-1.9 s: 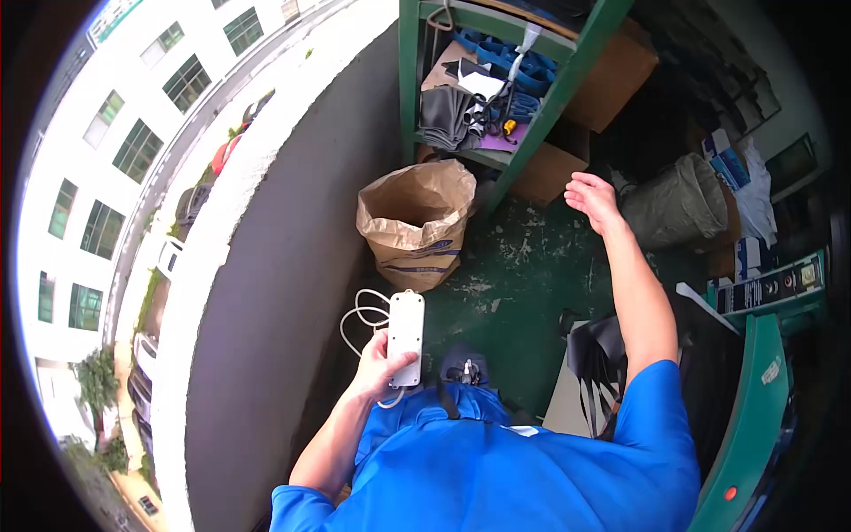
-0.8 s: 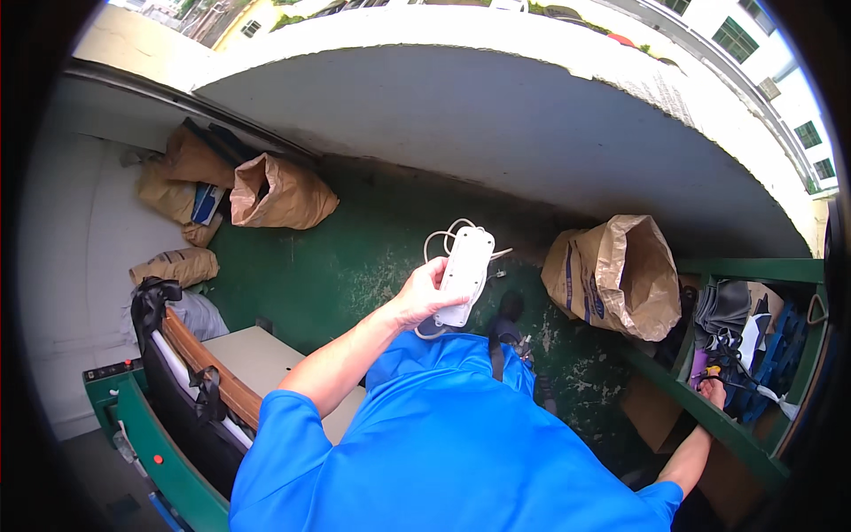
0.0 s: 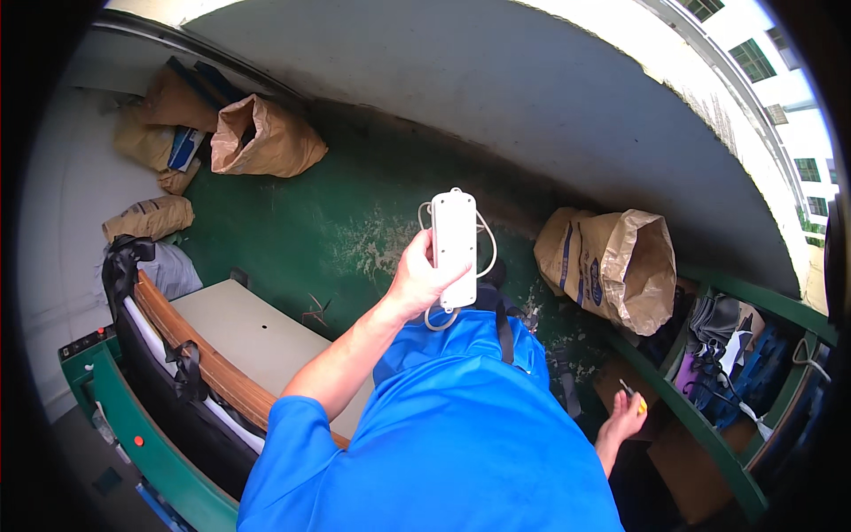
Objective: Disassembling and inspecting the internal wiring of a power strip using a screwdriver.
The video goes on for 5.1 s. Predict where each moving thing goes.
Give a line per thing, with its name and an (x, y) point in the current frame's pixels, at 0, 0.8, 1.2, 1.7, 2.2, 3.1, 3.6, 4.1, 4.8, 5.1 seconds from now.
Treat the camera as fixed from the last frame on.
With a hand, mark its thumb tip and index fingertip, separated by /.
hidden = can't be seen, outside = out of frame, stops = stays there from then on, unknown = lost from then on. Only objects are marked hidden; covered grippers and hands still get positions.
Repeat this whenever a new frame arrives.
white power strip with cord: (455, 250) (267, 226) (226, 202) (198, 236) (153, 335) (159, 358) (159, 356) (157, 358) stops
yellow-handled screwdriver: (638, 404) (292, 224) (244, 191) (201, 214) (150, 318) (166, 364) (161, 366) stops
left hand: (468, 262)/(454, 239) (292, 233)/(282, 228) (253, 205)/(239, 213) (215, 221)/(216, 241) (155, 318)/(167, 322) (162, 373)/(158, 392) (154, 366)/(150, 375) (153, 366)/(158, 380) (146, 363)/(151, 378) (147, 363)/(156, 378)
right hand: (639, 393)/(638, 394) (277, 245)/(271, 214) (230, 208)/(220, 186) (181, 232)/(183, 221) (142, 340)/(139, 331) (159, 364)/(158, 373) (159, 364)/(152, 368) (162, 367)/(156, 386) (159, 362)/(154, 388) (158, 370)/(149, 391)

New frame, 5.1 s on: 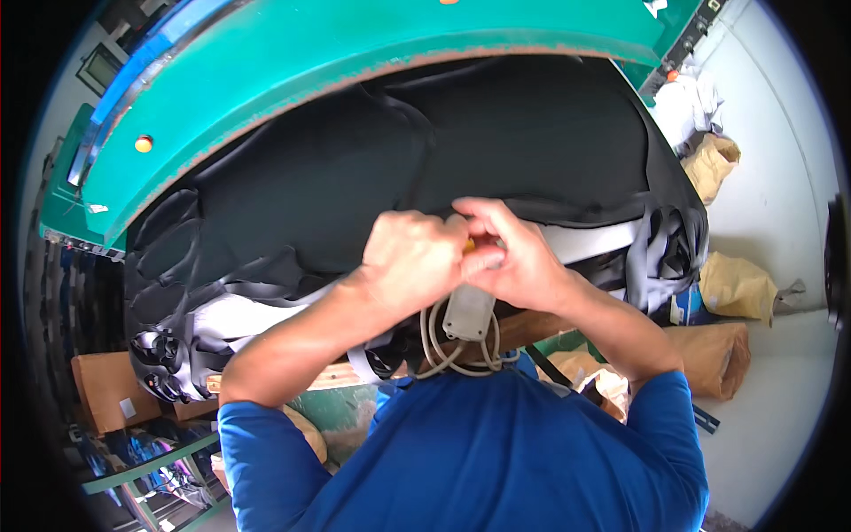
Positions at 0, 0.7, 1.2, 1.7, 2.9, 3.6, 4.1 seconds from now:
white power strip with cord: (473, 293) (495, 291) (488, 283) (475, 300) (487, 258) (488, 270) (492, 258)
yellow-handled screwdriver: (469, 246) (487, 269) (480, 257) (488, 279) (447, 283) (456, 257) (449, 235)
left hand: (495, 262)/(461, 242) (498, 315)/(479, 265) (498, 312)/(473, 255) (474, 340)/(464, 271) (481, 304)/(461, 261) (473, 280)/(463, 248) (481, 294)/(444, 233)
right hand: (461, 270)/(457, 207) (474, 284)/(483, 264) (487, 260)/(484, 252) (480, 296)/(472, 279) (453, 291)/(456, 274) (462, 271)/(472, 244) (453, 244)/(454, 225)

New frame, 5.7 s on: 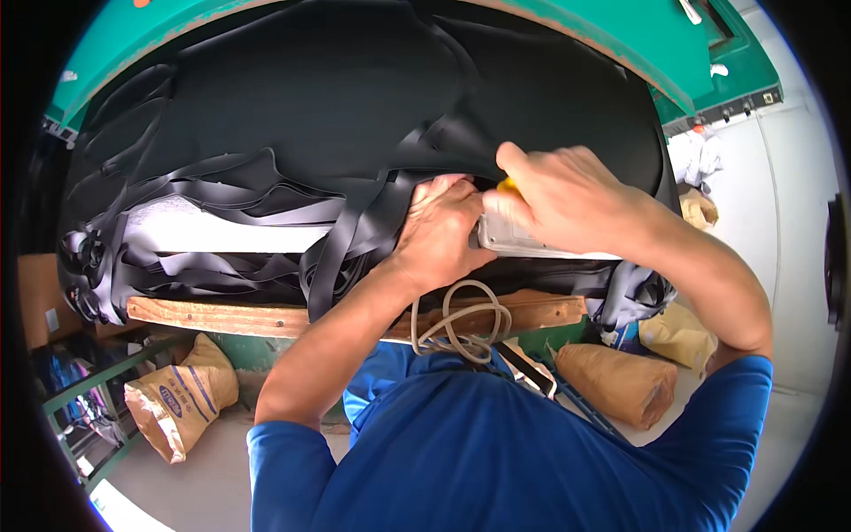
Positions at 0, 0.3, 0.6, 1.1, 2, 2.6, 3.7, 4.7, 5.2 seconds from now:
white power strip with cord: (529, 239) (531, 233) (528, 235) (525, 241) (520, 236) (512, 238) (490, 227) stops
yellow-handled screwdriver: (507, 186) (508, 194) (510, 199) (513, 187) (510, 191) (507, 195) (503, 239) stops
right hand: (510, 202)/(518, 185) (501, 206)/(509, 189) (500, 206)/(507, 190) (509, 198)/(509, 185) (503, 202)/(503, 191) (522, 207)/(512, 195) (511, 246)/(517, 231) (503, 247)/(513, 227) (521, 240)/(519, 229)

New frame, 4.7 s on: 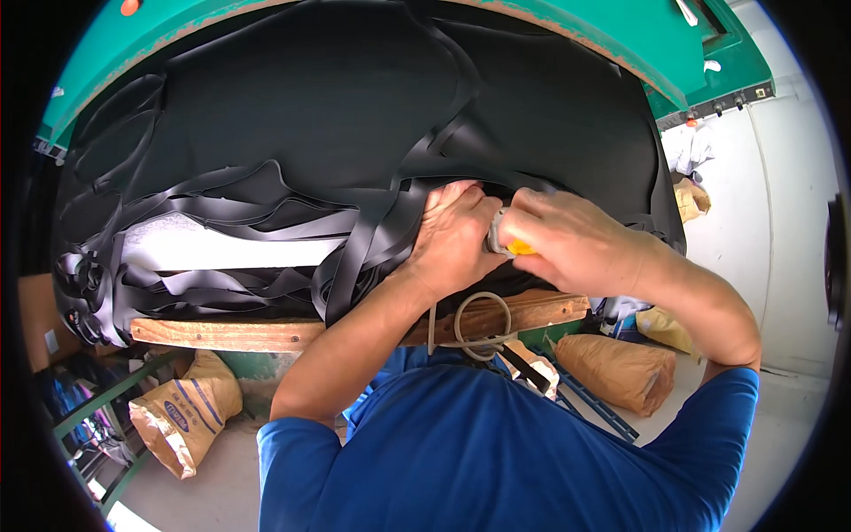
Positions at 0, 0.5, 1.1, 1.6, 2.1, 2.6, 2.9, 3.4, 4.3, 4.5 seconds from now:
white power strip with cord: (497, 231) (496, 226) (511, 245) (496, 233) (502, 239) (491, 222) (489, 232) (529, 234) stops
yellow-handled screwdriver: (519, 247) (517, 243) (516, 238) (516, 236) (520, 234) (516, 230) (537, 252) (587, 254) (558, 253) (558, 253)
left hand: (502, 250)/(498, 211) (497, 248)/(495, 208) (496, 250)/(495, 206) (494, 251)/(492, 205) (492, 248)/(494, 207) (489, 249)/(494, 207) (490, 251)/(498, 205) stops
right hand: (514, 253)/(523, 234) (529, 244)/(527, 233) (521, 255)/(513, 234) (528, 247)/(523, 231) (517, 249)/(516, 231) (522, 242)/(525, 231) (534, 257)/(536, 251) (577, 267)/(589, 242) (555, 267)/(572, 254) (559, 266)/(568, 252)

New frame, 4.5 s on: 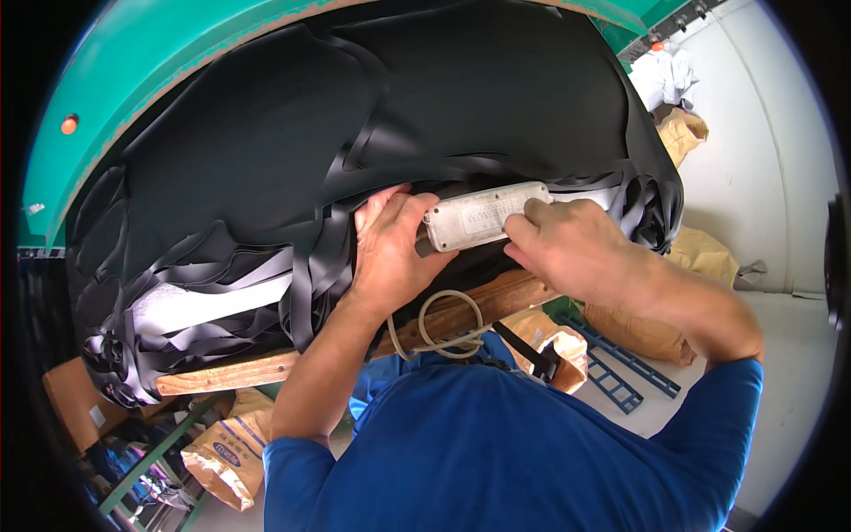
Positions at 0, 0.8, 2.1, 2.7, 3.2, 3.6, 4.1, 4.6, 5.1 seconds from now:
yellow-handled screwdriver: (514, 232) (518, 231) (516, 237) (526, 226) (555, 219) (579, 214) (573, 215) (564, 223) (567, 215)
right hand: (519, 246)/(524, 229) (529, 257)/(535, 231) (524, 248)/(525, 221) (536, 241)/(529, 213) (532, 250)/(517, 230) (578, 230)/(576, 201) (573, 228)/(584, 212) (564, 233)/(566, 218) (565, 229)/(578, 210)

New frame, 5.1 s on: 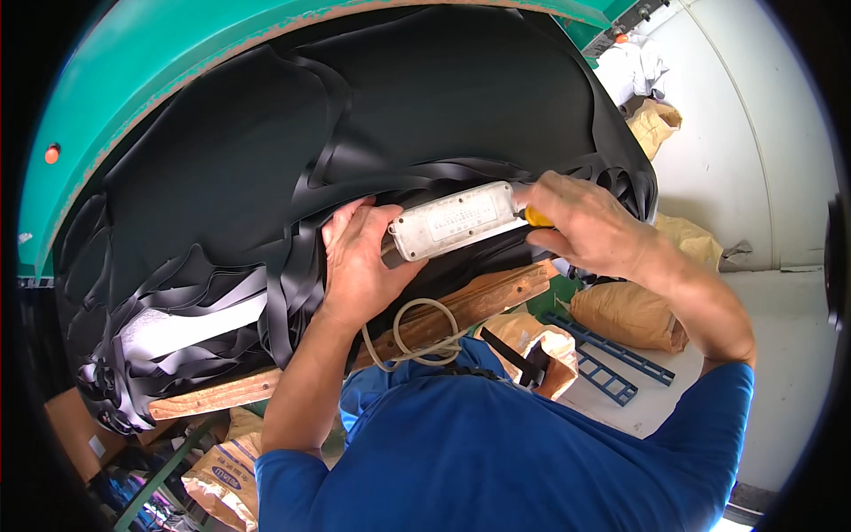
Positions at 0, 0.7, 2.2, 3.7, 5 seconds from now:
yellow-handled screwdriver: (535, 215) (535, 219) (534, 221) (524, 178) (525, 178)
right hand: (534, 229)/(546, 209) (533, 224)/(539, 206) (535, 223)/(527, 207) (521, 188)/(531, 171) (521, 188)/(527, 172)

